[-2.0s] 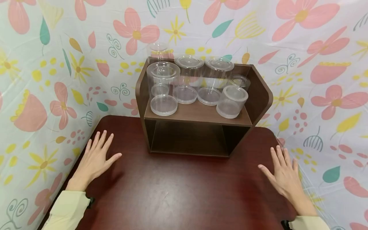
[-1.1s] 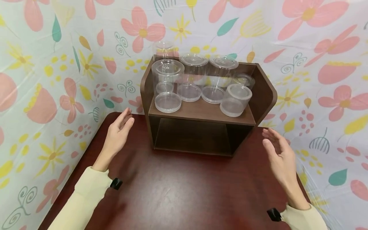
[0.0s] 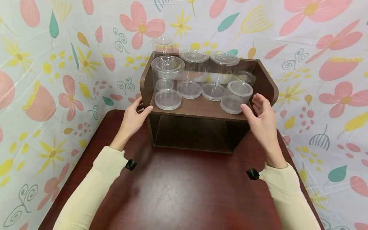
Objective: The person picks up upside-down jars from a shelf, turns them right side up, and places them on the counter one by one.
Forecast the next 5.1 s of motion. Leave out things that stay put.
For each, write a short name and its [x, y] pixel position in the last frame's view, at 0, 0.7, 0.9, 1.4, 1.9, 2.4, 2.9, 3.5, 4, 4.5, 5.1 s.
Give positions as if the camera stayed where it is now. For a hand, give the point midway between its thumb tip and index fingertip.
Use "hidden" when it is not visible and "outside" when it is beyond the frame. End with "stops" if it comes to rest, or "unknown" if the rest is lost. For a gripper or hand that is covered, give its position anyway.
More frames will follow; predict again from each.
small clear plastic jar: [236, 97] [236, 97] [236, 97] [236, 97] [236, 97] [239, 98] [243, 102] [248, 112] [250, 121] [249, 129] [238, 138]
right hand: [255, 99] [249, 89] [247, 88] [246, 87] [246, 88] [250, 88] [255, 92] [261, 104] [263, 115] [264, 123] [254, 134]

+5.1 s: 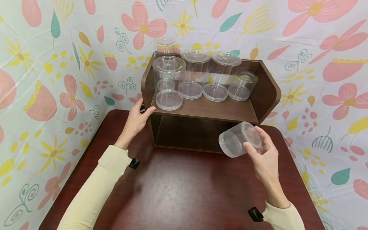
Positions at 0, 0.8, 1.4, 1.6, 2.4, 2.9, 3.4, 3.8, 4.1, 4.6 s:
small clear plastic jar: [240, 139] [220, 150] [212, 153] [210, 154] [205, 157] [202, 159] [200, 159] [199, 159] [195, 157] [187, 149]
left hand: [159, 103] [158, 102] [156, 104] [149, 109] [176, 145] [195, 161] [200, 162] [199, 162] [196, 158] [187, 147]
right hand: [255, 135] [235, 147] [226, 150] [224, 151] [219, 154] [216, 156] [214, 157] [214, 157] [227, 149] [260, 133]

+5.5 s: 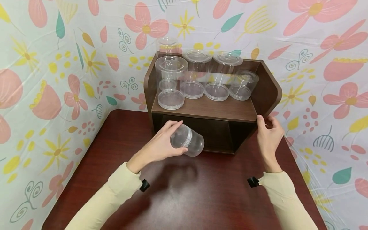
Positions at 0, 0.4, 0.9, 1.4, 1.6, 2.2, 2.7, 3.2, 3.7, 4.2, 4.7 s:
small clear plastic jar: [187, 141] [191, 140] [195, 144] [195, 151] [194, 152] [197, 154] stops
left hand: [191, 135] [196, 135] [200, 139] [201, 145] [202, 147] [205, 152] [207, 153] [208, 154] [204, 144] [193, 123] [165, 75]

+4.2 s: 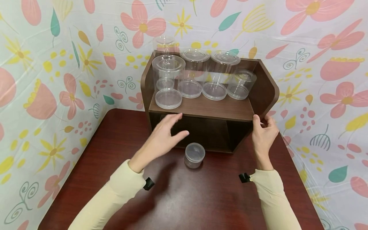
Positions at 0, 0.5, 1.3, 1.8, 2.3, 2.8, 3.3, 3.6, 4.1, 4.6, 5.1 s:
large clear plastic jar: [168, 82] [168, 82] [169, 82] [170, 82] [170, 82] [174, 86] [172, 92] [169, 98] [164, 110] [167, 126] [175, 131]
left hand: [191, 122] [162, 74] [171, 59] [174, 60] [175, 61] [177, 66] [172, 72] [167, 79] [157, 93] [160, 111] [170, 115]

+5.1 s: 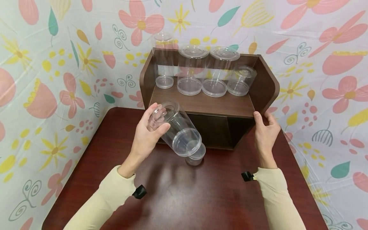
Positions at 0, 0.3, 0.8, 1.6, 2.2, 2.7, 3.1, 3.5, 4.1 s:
large clear plastic jar: [175, 129] [180, 132] [185, 134] [193, 137] [197, 140] [199, 141] [199, 142] [205, 142] [218, 142]
left hand: [169, 113] [173, 116] [177, 120] [184, 124] [186, 129] [187, 131] [186, 131] [187, 133] [170, 125]
right hand: [262, 111] [262, 115] [262, 126] [229, 147] [217, 153] [216, 154] [217, 154] [223, 150] [241, 142]

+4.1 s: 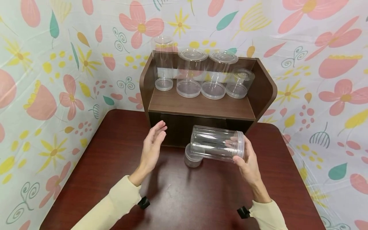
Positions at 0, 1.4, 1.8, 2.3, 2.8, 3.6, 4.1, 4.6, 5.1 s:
large clear plastic jar: [217, 144] [251, 130] [254, 128] [246, 131] [235, 138] [221, 149] [218, 151] [216, 153] [216, 153]
left hand: [170, 127] [149, 102] [154, 100] stops
right hand: [240, 144] [276, 125] [278, 124] [263, 125] [248, 132] [233, 142] [228, 144] [226, 146] [225, 147]

